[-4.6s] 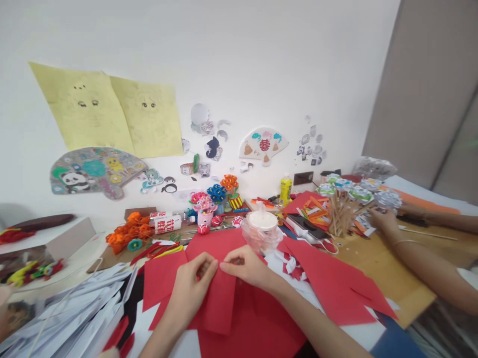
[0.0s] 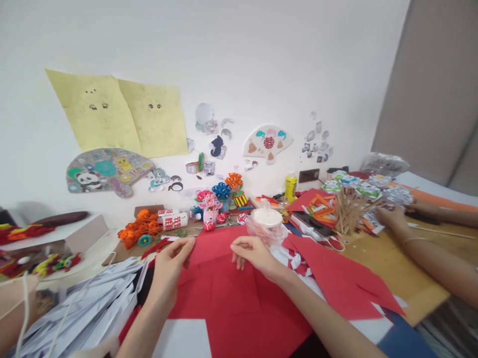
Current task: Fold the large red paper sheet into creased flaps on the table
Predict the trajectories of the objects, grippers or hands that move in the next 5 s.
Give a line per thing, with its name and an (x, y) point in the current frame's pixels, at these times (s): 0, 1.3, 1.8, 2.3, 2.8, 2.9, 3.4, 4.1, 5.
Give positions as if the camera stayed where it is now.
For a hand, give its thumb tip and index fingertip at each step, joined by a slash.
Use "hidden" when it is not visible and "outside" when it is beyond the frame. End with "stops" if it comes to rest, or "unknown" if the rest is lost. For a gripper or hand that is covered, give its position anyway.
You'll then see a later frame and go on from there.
red paper sheet: (211, 249) (222, 256) (220, 280) (219, 275) (224, 265) (225, 263) (228, 262) (226, 264) (229, 270)
left hand: (197, 240)/(197, 241) (209, 248)/(213, 242) (212, 249)/(217, 245) (205, 259)/(217, 246) (227, 262)/(226, 244) (226, 262)/(228, 248) (223, 259)/(224, 249) (223, 255)/(225, 260) (228, 258)/(222, 266)
right hand: (232, 246)/(232, 252) (234, 247)/(236, 252) (227, 263)/(227, 261) (230, 260)/(227, 260) (232, 254)/(231, 258) (231, 257)/(231, 257) (231, 252)/(233, 250) (234, 245)/(235, 249) (231, 251)/(240, 257)

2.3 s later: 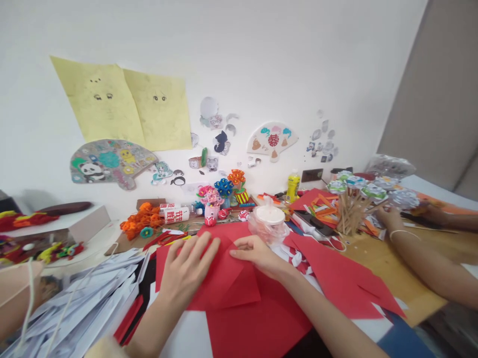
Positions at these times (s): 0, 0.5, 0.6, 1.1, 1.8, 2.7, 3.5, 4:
red paper sheet: (220, 268) (226, 259) (227, 257) (229, 257) (227, 259) (230, 265) (230, 268) (229, 275)
left hand: (207, 252)/(219, 240) (229, 256)/(228, 238) (227, 256)/(229, 242) (224, 254)/(226, 243) (225, 249)/(227, 254) (230, 252)/(224, 260) (225, 246)/(222, 256) (220, 244)/(216, 259)
right hand: (232, 254)/(228, 254) (234, 249)/(233, 252) (233, 252)/(233, 251) (232, 246)/(234, 244) (236, 240)/(236, 244) (234, 245)/(242, 252) (234, 246)/(240, 259) (233, 248)/(238, 262)

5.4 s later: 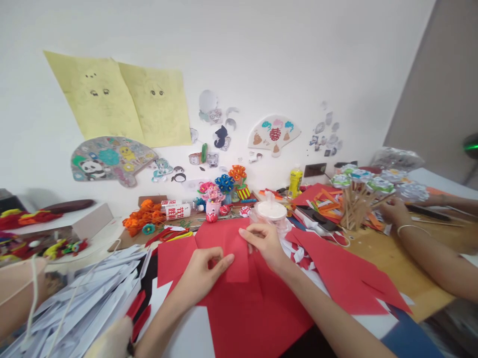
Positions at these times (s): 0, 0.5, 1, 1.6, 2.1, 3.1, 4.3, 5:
red paper sheet: (237, 255) (237, 243) (236, 264) (230, 274) (232, 270) (231, 274) (230, 266) (232, 258)
left hand: (232, 254)/(217, 270) (229, 251)/(222, 272) (227, 254)/(223, 270) (229, 260)/(227, 271) (216, 264)/(206, 271) (223, 247)/(211, 264) (227, 252)/(222, 270) (218, 244)/(217, 257)
right hand: (240, 232)/(244, 245) (246, 224)/(248, 235) (233, 241)/(234, 244) (230, 255)/(234, 256) (234, 248)/(240, 250) (233, 259)/(234, 267) (232, 249)/(238, 251) (233, 239)/(241, 246)

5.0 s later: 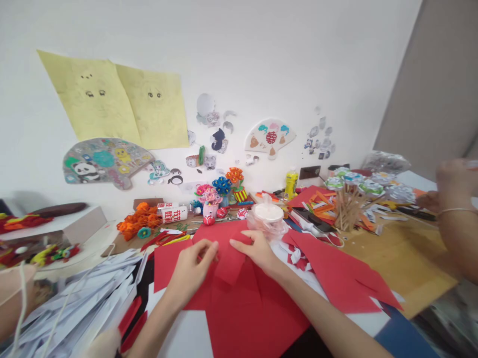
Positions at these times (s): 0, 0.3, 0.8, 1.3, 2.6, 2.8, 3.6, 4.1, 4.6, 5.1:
red paper sheet: (230, 261) (233, 253) (229, 278) (206, 243) (223, 260) (231, 248) (226, 263) (229, 256) (230, 267) (233, 261)
left hand: (217, 246)/(216, 260) (225, 249)/(220, 267) (227, 260)/(222, 269) (193, 232)/(192, 235) (204, 260)/(197, 275) (205, 259)/(199, 271) (213, 245)/(217, 238) (229, 256)/(228, 242) (226, 254)/(228, 257) (222, 269)/(222, 277)
right hand: (231, 241)/(239, 248) (236, 234)/(242, 243) (229, 263)/(230, 269) (231, 251)/(233, 261) (238, 250)/(232, 249) (239, 240)/(237, 241) (231, 248)/(233, 252) (233, 247)/(235, 249) (231, 250)/(233, 249) (238, 240)/(240, 242)

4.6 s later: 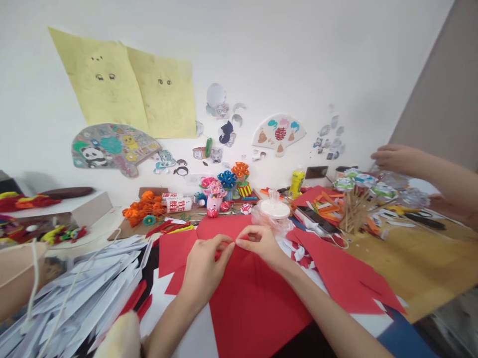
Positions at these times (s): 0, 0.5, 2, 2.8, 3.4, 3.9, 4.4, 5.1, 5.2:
red paper sheet: (235, 259) (238, 253) (201, 234) (231, 257) (237, 253) (234, 251) (229, 254) (233, 273) (236, 283)
left hand: (231, 246)/(233, 249) (227, 260)/(227, 268) (191, 219)/(190, 222) (227, 252)/(227, 261) (229, 242)/(227, 255) (230, 247)/(227, 237) (219, 243)/(216, 236) (234, 246)/(232, 248) (234, 244)/(234, 249)
right hand: (237, 243)/(239, 242) (244, 234)/(245, 235) (241, 250)/(243, 257) (234, 244)/(242, 253) (240, 231)/(241, 240) (235, 237)/(244, 247) (238, 238)/(244, 247) (237, 249)/(234, 249) (238, 250)/(235, 250)

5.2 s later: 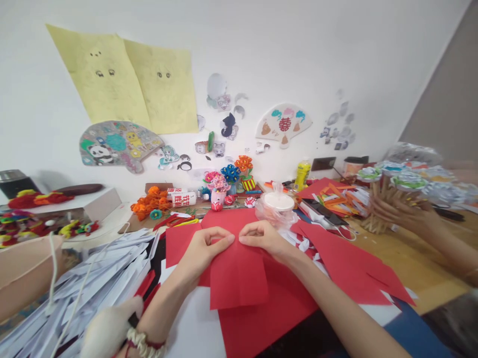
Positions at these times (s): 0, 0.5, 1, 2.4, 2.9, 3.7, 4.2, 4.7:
red paper sheet: (238, 273) (238, 269) (236, 263) (231, 251) (232, 246) (233, 247) (230, 238) (237, 236)
left hand: (236, 236)/(237, 241) (237, 239)/(237, 247) (231, 235)/(229, 240) (219, 248)/(214, 259) (223, 249)/(218, 260) (224, 253)/(214, 264) (220, 237)/(213, 250) (235, 244)/(227, 254)
right hand: (240, 241)/(238, 242) (239, 243)/(239, 245) (239, 235)/(239, 238) (240, 242)/(234, 226) (245, 236)/(239, 218) (240, 235)/(240, 218) (240, 236)/(239, 232) (243, 224)/(242, 221)

